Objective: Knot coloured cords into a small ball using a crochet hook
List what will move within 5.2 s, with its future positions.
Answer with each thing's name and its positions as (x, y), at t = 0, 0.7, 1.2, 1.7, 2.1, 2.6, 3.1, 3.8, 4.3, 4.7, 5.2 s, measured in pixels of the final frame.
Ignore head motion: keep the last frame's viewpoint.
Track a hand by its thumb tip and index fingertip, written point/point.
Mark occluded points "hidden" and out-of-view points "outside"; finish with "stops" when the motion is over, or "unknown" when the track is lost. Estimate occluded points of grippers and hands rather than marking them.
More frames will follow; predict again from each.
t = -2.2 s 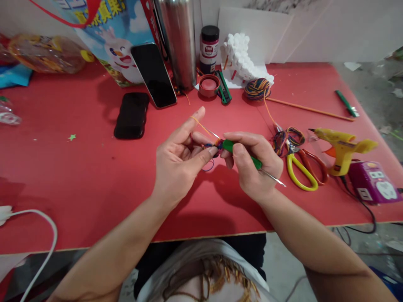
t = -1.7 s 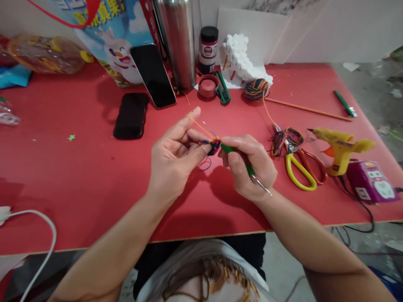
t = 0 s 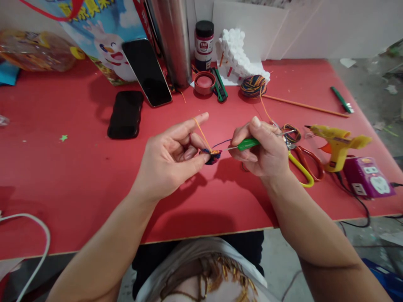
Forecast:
green-handled crochet hook: (253, 142) (257, 143) (257, 143) (253, 147) (243, 164) (228, 174) (241, 170) (246, 161) (254, 143) (241, 142) (239, 147)
small knotted piece of multicoloured cord: (213, 156) (213, 158) (211, 155) (209, 151) (206, 146) (205, 144) (205, 143) (205, 148) (214, 157) (214, 146) (210, 145)
left hand: (214, 156)/(212, 117) (212, 159)/(213, 120) (211, 156)/(210, 119) (211, 152)/(207, 118) (210, 145)/(201, 120) (207, 143)/(201, 118) (208, 143)/(200, 107) (205, 153)/(212, 116) (215, 159)/(214, 121) (218, 146)/(210, 114) (218, 148)/(207, 114)
right hand: (261, 112)/(234, 144) (258, 117)/(235, 145) (249, 118)/(234, 142) (242, 124)/(229, 147) (228, 147)/(220, 159) (201, 167)/(204, 147) (222, 155)/(215, 155) (232, 141)/(223, 160) (249, 113)/(232, 146) (252, 111)/(224, 134) (237, 126)/(219, 136)

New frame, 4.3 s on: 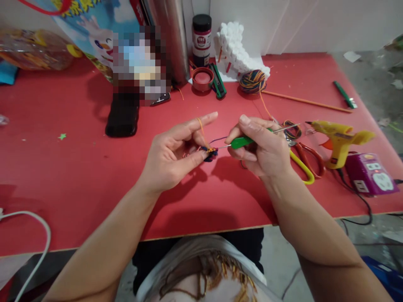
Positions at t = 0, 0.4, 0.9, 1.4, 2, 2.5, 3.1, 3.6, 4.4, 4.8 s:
green-handled crochet hook: (251, 138) (238, 138) (236, 142) (235, 141) (234, 142) (233, 139) (229, 155) (229, 160) (243, 151) (251, 144)
small knotted piece of multicoloured cord: (210, 154) (210, 142) (206, 142) (205, 139) (206, 142) (206, 139) (203, 144) (203, 146) (192, 144) (195, 154)
left hand: (211, 156)/(210, 116) (213, 142)/(206, 109) (214, 144)/(203, 110) (204, 135)/(198, 110) (209, 141)/(201, 108) (210, 141)/(197, 105) (210, 142)/(200, 105) (211, 144)/(203, 107) (202, 144)/(194, 103) (202, 154)/(205, 115)
right hand: (245, 107)/(229, 142) (248, 106)/(221, 130) (233, 121)/(216, 132) (235, 125)/(216, 131) (240, 124)/(218, 133) (232, 125)/(217, 127) (216, 157)/(206, 132) (212, 165)/(204, 134) (232, 144)/(215, 138) (240, 134)/(225, 142)

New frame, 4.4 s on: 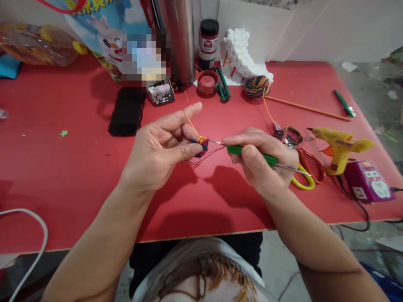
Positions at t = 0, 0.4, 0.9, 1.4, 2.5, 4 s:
green-handled crochet hook: (252, 155) (260, 149) (238, 144) (235, 145) (238, 145) (227, 138)
small knotted piece of multicoloured cord: (201, 147) (203, 156) (214, 144) (210, 144) (210, 144) (203, 138)
left hand: (210, 147)/(204, 107) (210, 157)/(215, 119) (222, 147)/(211, 111) (216, 142)/(208, 116) (216, 144)/(206, 111) (207, 141)/(197, 111)
right hand: (241, 148)/(225, 141) (250, 138)/(233, 146) (240, 130)/(222, 133) (231, 133)/(215, 133) (235, 142)/(220, 137) (221, 131)/(213, 136)

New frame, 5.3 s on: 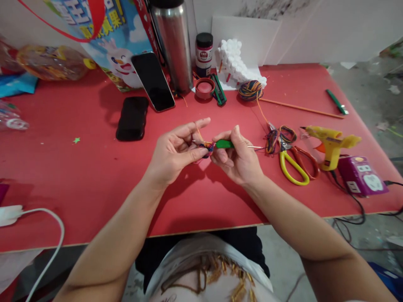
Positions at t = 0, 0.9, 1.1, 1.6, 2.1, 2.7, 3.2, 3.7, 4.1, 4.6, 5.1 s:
green-handled crochet hook: (229, 144) (246, 144) (247, 144) (242, 152) (232, 169) (232, 177) (232, 176) (219, 171) (234, 157) (251, 145) (243, 141)
small knotted piece of multicoloured cord: (207, 149) (208, 160) (208, 161) (208, 154) (202, 146) (205, 149) (204, 149) (205, 144) (205, 147) (209, 154) (219, 148)
left hand: (210, 150)/(209, 120) (209, 162)/(220, 132) (207, 163)/(220, 133) (208, 155)/(212, 131) (206, 145)/(208, 128) (208, 149)/(211, 128) (207, 148)/(212, 129) (211, 144)/(211, 125) (206, 148)/(210, 125) (207, 153)/(222, 134) (218, 148)/(217, 138)
right hand: (240, 119)/(214, 140) (244, 116)/(230, 149) (242, 117)/(229, 149) (230, 134)/(221, 155) (203, 173)/(203, 151) (203, 180)/(205, 157) (203, 176)/(203, 156) (202, 154)/(205, 151) (224, 141)/(218, 155) (240, 121)/(230, 145) (253, 108)/(229, 136)

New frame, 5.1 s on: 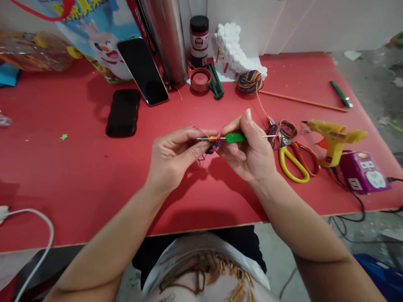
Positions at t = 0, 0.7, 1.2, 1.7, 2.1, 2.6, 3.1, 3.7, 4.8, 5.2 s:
green-handled crochet hook: (239, 137) (232, 144) (227, 139) (226, 138) (223, 138) (222, 135) (221, 136) (218, 146) (231, 144) (240, 142)
small knotted piece of multicoloured cord: (212, 144) (205, 147) (206, 143) (204, 139) (202, 141) (200, 138) (200, 139) (198, 140) (190, 139) (192, 147)
left hand: (212, 145)/(211, 134) (206, 144)/(213, 143) (204, 142)/(211, 135) (203, 138)/(212, 131) (204, 140)/(198, 118) (203, 137)/(195, 119) (203, 136)/(193, 115) (202, 135)/(188, 109) (195, 136)/(184, 107) (198, 141)/(192, 116)
right hand: (250, 99)/(223, 131) (228, 121)/(213, 143) (228, 113)/(212, 133) (224, 118)/(209, 130) (219, 131)/(207, 130) (220, 126)/(209, 123) (218, 128)/(206, 124) (206, 145)/(197, 131) (221, 138)/(208, 134) (231, 130)/(219, 135)

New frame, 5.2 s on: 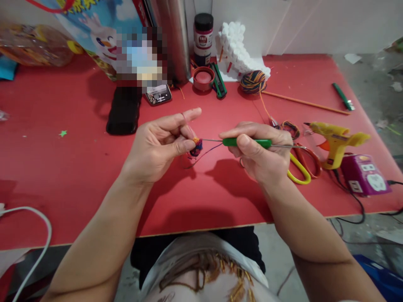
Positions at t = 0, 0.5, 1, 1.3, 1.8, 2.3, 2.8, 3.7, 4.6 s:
green-handled crochet hook: (247, 143) (232, 137) (226, 139) (230, 136) (230, 142) (232, 139) (233, 140) (233, 136) (223, 149)
small knotted piece of multicoloured cord: (196, 147) (207, 142) (201, 137) (204, 137) (204, 138) (204, 137) (202, 136) (204, 132) (203, 137)
left hand: (203, 141)/(197, 115) (211, 139)/(200, 109) (207, 135)/(196, 105) (210, 138)/(195, 105) (209, 139)/(195, 105) (207, 135)/(196, 103) (209, 135)/(195, 103) (208, 137)/(194, 101) (211, 138)/(197, 106)
right hand: (238, 130)/(225, 135) (232, 124)/(215, 128) (223, 128)/(210, 129) (229, 125)/(213, 126) (226, 138)/(213, 130) (230, 133)/(215, 129) (229, 137)/(216, 130) (231, 128)/(218, 125) (212, 150)/(205, 133)

